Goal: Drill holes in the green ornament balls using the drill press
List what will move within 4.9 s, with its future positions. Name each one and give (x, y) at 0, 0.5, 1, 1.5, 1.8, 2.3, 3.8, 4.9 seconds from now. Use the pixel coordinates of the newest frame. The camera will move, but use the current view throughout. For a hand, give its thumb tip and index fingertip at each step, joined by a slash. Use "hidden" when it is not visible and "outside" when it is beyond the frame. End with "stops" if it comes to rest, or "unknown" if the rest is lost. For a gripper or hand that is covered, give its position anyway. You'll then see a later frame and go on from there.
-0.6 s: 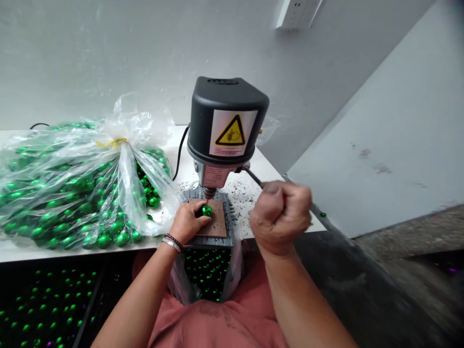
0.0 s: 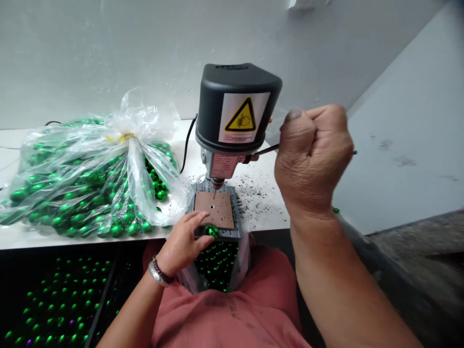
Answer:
drill press lever with red knob: (290, 145) (292, 144) (297, 149) (305, 148) (306, 145) (310, 144) (282, 185) (303, 144)
shiny green ornament ball: hidden hidden hidden (205, 215) (201, 209) (208, 200) (214, 203) hidden
shiny green ornament ball: hidden hidden hidden (194, 238) (198, 231) (194, 218) hidden hidden
left hand: (208, 234)/(208, 212) (170, 188)/(171, 184) unknown
right hand: (300, 111)/(291, 132) (304, 114)/(288, 134) (307, 121)/(296, 141) (305, 121)/(293, 139) (303, 122)/(294, 140) (308, 123)/(300, 143) (269, 181)/(275, 184) (300, 121)/(292, 140)

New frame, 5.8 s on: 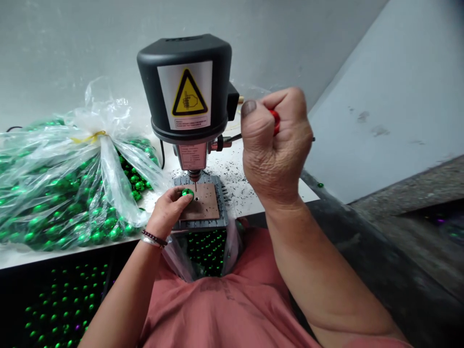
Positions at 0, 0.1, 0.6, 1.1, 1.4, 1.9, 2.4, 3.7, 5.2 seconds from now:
drill press lever with red knob: (264, 126) (264, 125) (266, 126) (253, 164) (250, 171) (246, 180) (260, 117) (259, 124) (262, 128)
shiny green ornament ball: (188, 194) (190, 194) (197, 196) (198, 197) (198, 197) (198, 196) (195, 197) hidden hidden
left hand: (195, 195)/(192, 192) (196, 195)/(192, 191) (200, 200)/(195, 191) (200, 201)/(195, 192) (200, 201)/(194, 192) (200, 201)/(194, 193) (198, 200)/(193, 196) (151, 187)/(152, 177) (197, 201)/(195, 189)
right hand: (254, 100)/(253, 125) (256, 101)/(253, 125) (256, 104)/(253, 125) (242, 157)/(247, 164) (239, 167)/(243, 170) (235, 178)/(239, 176) (248, 90)/(252, 113) (243, 106)/(247, 120) (249, 112)/(250, 125)

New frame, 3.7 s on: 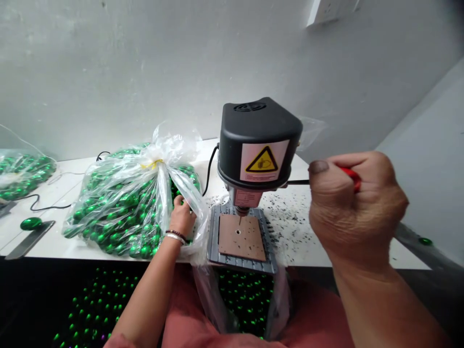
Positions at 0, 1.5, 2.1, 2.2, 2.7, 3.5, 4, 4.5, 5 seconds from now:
drill press lever with red knob: (334, 181) (340, 188) (335, 199) (333, 198) (327, 217) (311, 231) (336, 188) (336, 192) (335, 194)
shiny green ornament ball: hidden (238, 228) (240, 228) (238, 227) (239, 226) (239, 227) (241, 254) hidden hidden
left hand: (194, 211)/(195, 202) (240, 235)/(237, 221) (243, 234)/(238, 223) (243, 233)/(238, 222) (244, 234)/(240, 225) (243, 234)/(240, 224) (247, 262)/(242, 250) (220, 217)/(229, 220) (236, 234)/(229, 224)
right hand: (315, 164)/(316, 173) (325, 174)/(322, 181) (317, 187)/(323, 197) (316, 188)/(322, 196) (307, 208)/(316, 214) (296, 228)/(303, 227) (318, 171)/(325, 185) (320, 177)/(323, 187) (319, 180)/(320, 188)

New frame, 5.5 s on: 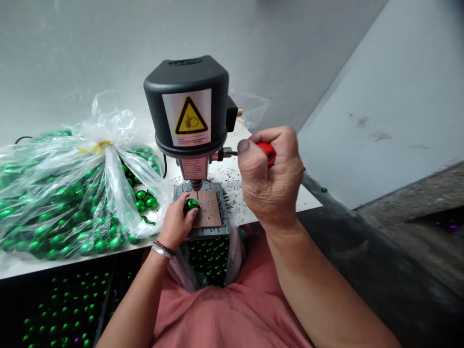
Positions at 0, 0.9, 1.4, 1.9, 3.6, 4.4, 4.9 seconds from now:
drill press lever with red knob: (258, 154) (257, 155) (251, 177) (248, 185) (255, 114) (260, 120) (260, 122)
left hand: (194, 208)/(191, 195) (199, 209)/(200, 194) (203, 209)/(202, 195) (202, 210)/(202, 196) (156, 194)/(153, 188) (194, 206)/(190, 196) (199, 208)/(197, 196)
right hand: (244, 143)/(247, 149) (244, 145)/(247, 152) (239, 171)/(244, 176) (238, 185)/(241, 181) (244, 82)/(251, 113) (247, 90)/(254, 119) (250, 93)/(255, 122)

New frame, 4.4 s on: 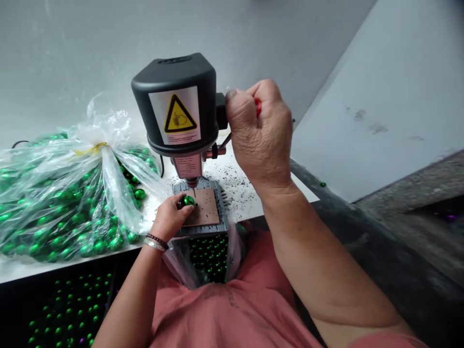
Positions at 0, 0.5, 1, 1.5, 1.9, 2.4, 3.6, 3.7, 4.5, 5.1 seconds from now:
drill press lever with red knob: (249, 116) (249, 119) (250, 121) (250, 124) (252, 126) (250, 137) (243, 178) (248, 152) (246, 119) (250, 123)
left hand: (191, 205)/(188, 195) (196, 206)/(195, 195) (193, 207)/(193, 196) (197, 207)/(196, 194) (199, 205)/(195, 193) (200, 206)/(197, 195) (200, 207)/(198, 200) (200, 206)/(197, 199) (174, 194)/(181, 195) (190, 210)/(188, 198)
right hand: (234, 87)/(244, 115) (237, 90)/(245, 118) (237, 93)/(244, 121) (238, 93)/(243, 123) (238, 98)/(246, 124) (236, 118)/(246, 138) (234, 172)/(238, 172) (234, 146)/(238, 155) (234, 95)/(243, 119) (235, 99)/(245, 122)

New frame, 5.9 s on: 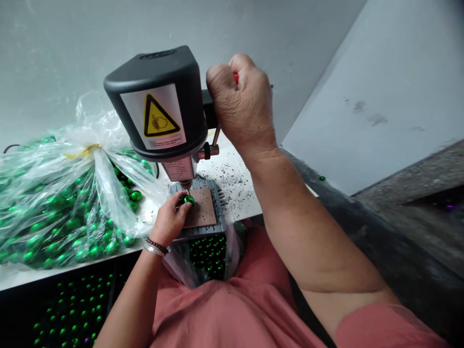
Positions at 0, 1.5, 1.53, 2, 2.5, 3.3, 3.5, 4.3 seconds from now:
drill press lever with red knob: (229, 95) (230, 190) (230, 192) (233, 107) (233, 106) (235, 111) (237, 113) (238, 117)
shiny green ornament ball: (188, 201) (192, 203) (193, 205) (196, 227) hidden hidden hidden hidden
shiny green ornament ball: hidden hidden hidden hidden hidden (179, 201) (188, 205) (189, 201)
left hand: (189, 203)/(188, 194) (195, 209)/(193, 197) (195, 209)/(194, 197) (198, 233)/(197, 221) (141, 196)/(142, 192) (183, 203)/(182, 194) (190, 209)/(187, 199) (190, 205)/(191, 198)
right hand: (216, 64)/(232, 90) (223, 194)/(225, 193) (222, 195)/(224, 194) (216, 81)/(225, 106) (216, 84)/(226, 107) (217, 86)/(228, 110) (219, 88)/(229, 112) (219, 93)/(234, 115)

